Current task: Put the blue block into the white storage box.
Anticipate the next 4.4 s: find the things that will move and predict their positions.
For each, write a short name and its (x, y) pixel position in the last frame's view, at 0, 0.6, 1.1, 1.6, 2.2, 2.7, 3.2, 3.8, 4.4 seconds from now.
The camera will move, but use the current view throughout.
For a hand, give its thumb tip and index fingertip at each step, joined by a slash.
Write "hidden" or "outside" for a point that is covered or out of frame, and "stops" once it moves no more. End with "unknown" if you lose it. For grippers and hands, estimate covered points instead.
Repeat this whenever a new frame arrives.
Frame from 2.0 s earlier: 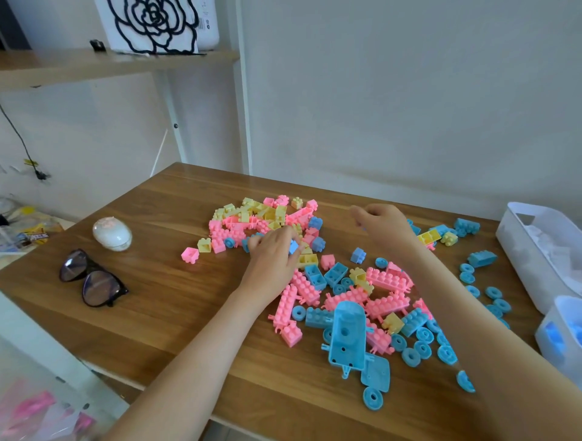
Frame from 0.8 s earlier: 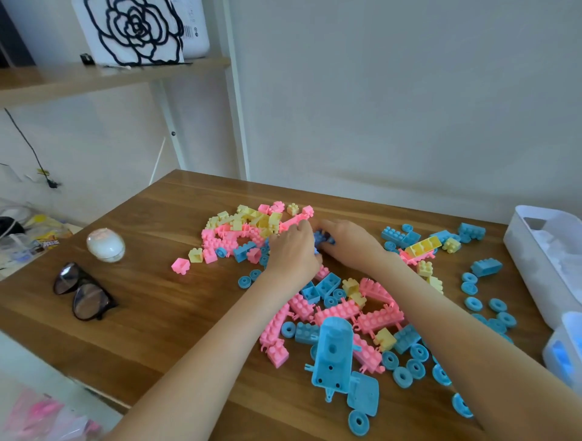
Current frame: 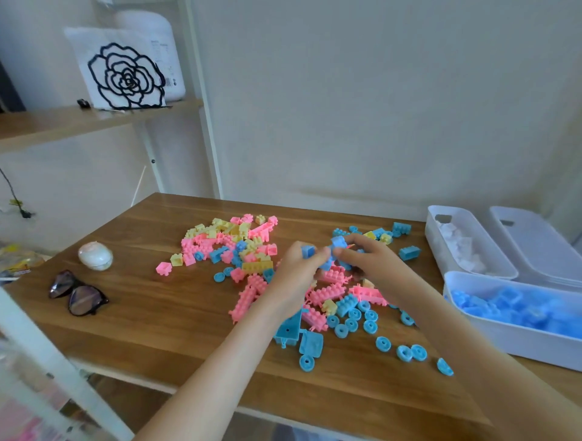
handful of blue blocks: (310, 253) (375, 252) (432, 260) (476, 261) hidden hidden hidden hidden hidden
handful of blue blocks: (339, 244) (420, 254) (456, 261) (546, 275) hidden hidden hidden hidden hidden
small blue block: (326, 264) (388, 271) (431, 344) (431, 344) (431, 344) (431, 344) (431, 344) (427, 334) hidden
left hand: (330, 248)/(324, 251) (400, 253)/(384, 249) (441, 256)/(433, 257) (498, 265)/(482, 256) (504, 286)/(499, 271) (509, 299)/(519, 276) (448, 279)/(453, 275) (381, 306)/(387, 299) (395, 304)/(399, 299)
right hand: (330, 248)/(329, 246) (409, 255)/(399, 249) (450, 260)/(449, 244) (527, 277)/(525, 268) (548, 303)/(552, 283) (532, 310)/(502, 285) (507, 299)/(494, 277) (420, 332)/(407, 315) (563, 291)/(565, 280)

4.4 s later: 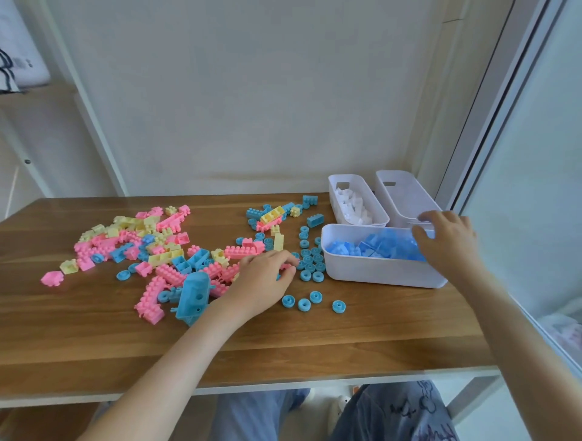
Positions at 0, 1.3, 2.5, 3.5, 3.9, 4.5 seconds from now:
white storage box of blue blocks: (387, 257) (338, 221) (207, 197) (210, 205) stops
small blue block: (148, 240) (148, 240) (148, 240) (148, 236) (161, 235) (162, 236)
left hand: (294, 264)/(300, 260) (295, 236)/(302, 237) (200, 214)/(197, 197) (151, 237)/(158, 230) (146, 237)/(164, 238) (155, 230)/(165, 225)
right hand: (416, 228)/(419, 219) (408, 218)/(396, 228) (215, 218)/(218, 220) (174, 233)/(171, 243) (185, 229)/(175, 238) (200, 202)/(190, 209)

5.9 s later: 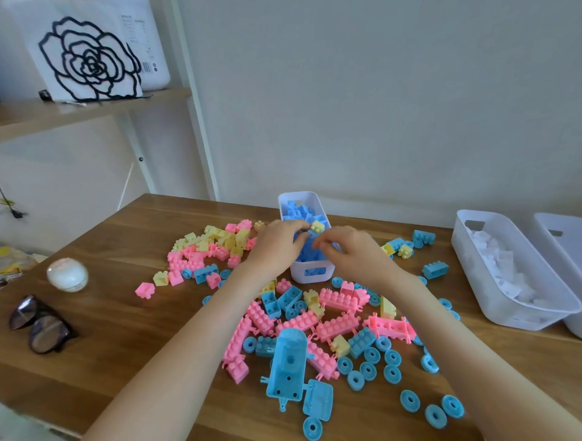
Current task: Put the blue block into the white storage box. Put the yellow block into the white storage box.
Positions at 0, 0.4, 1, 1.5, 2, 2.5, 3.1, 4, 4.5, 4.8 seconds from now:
white storage box: (562, 255) (562, 255) (562, 255) (562, 255) (562, 255) outside outside outside outside outside
left hand: (306, 230)/(310, 222) (312, 238)/(309, 228) (312, 232)/(309, 218) (347, 244)/(338, 219) (498, 301)/(477, 274) outside outside outside/(570, 296) outside outside
right hand: (323, 239)/(310, 245) (332, 236)/(324, 215) (327, 214)/(328, 223) (353, 264)/(352, 247) outside outside outside outside outside outside

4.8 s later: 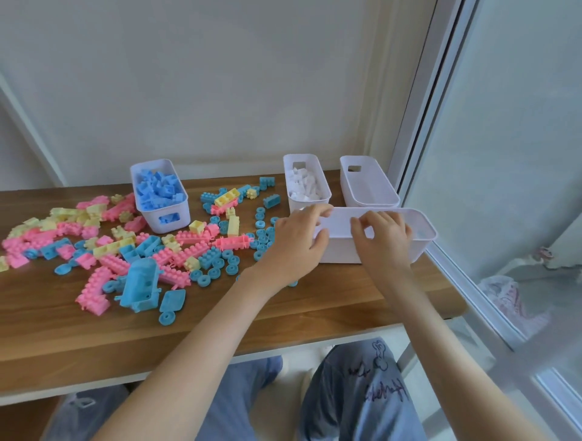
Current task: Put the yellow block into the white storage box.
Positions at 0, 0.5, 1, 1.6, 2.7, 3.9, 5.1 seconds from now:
long yellow block: (234, 225) (234, 225) (234, 225) (234, 225) (240, 194) (226, 201) (337, 240)
left hand: (327, 226)/(333, 208) (173, 259)/(170, 228) (125, 250)/(131, 232) (181, 239)/(171, 244) (174, 238)/(160, 230) (200, 207)/(195, 203) (340, 205)/(343, 205)
right hand: (356, 218)/(356, 232) (228, 272)/(216, 253) (191, 258)/(179, 249) (246, 211)/(237, 206) (240, 200)/(242, 182) (206, 200)/(216, 195) (363, 224)/(368, 230)

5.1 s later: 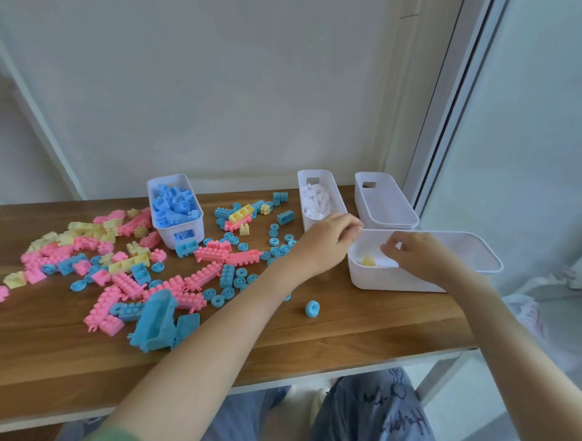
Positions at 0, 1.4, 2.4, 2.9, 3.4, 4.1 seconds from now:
handful of small yellow blocks: hidden hidden hidden (24, 281) (10, 275) (108, 242)
long yellow block: (128, 264) (128, 264) (128, 264) (119, 264) (120, 247) (198, 230)
left hand: (358, 226)/(361, 225) (361, 216)/(364, 214) (21, 289)/outside (24, 277)/(30, 270) (11, 270)/(11, 262) (116, 258)/(120, 246)
right hand: (381, 245)/(385, 250) (370, 236)/(371, 246) (148, 248)/(117, 249) (111, 262)/(108, 253) (108, 250)/(104, 237) (186, 230)/(180, 226)

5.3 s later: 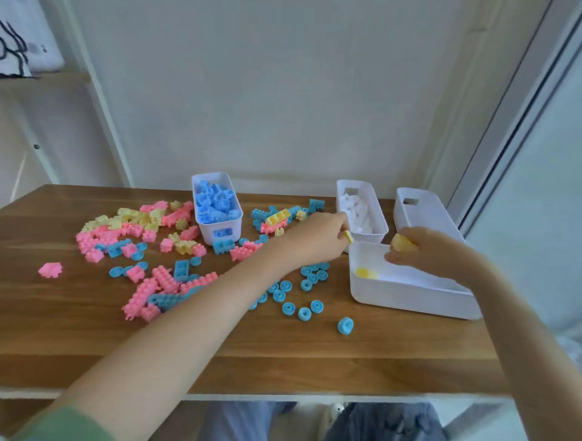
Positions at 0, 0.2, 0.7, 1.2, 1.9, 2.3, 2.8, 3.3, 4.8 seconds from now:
handful of small yellow blocks: (348, 236) (367, 272) (367, 272) (367, 272) (367, 272) (367, 272) (367, 272) hidden hidden
long yellow block: (404, 244) (394, 278) (394, 278) (394, 278) (394, 278) (394, 278) (394, 278) hidden hidden
long yellow block: (277, 216) (277, 216) (277, 216) (277, 216) (284, 207) (256, 219) (303, 228) (407, 271) hidden
small yellow block: (301, 215) (301, 215) (301, 215) (301, 215) hidden hidden (330, 224) hidden hidden
left hand: (348, 232)/(348, 232) (367, 255)/(373, 233) (368, 248)/(370, 203) (267, 209)/(273, 201) (277, 209)/(274, 203) (251, 217)/(244, 220) (301, 225)/(291, 228) (406, 260)/(398, 244) (148, 237)/(158, 231)
right hand: (384, 257)/(394, 254) (395, 254)/(391, 243) (389, 204)/(371, 201) (311, 205)/(301, 195) (287, 217)/(288, 212) (278, 235)/(272, 229) (325, 225)/(331, 224) (414, 261)/(410, 258) (176, 242)/(163, 229)

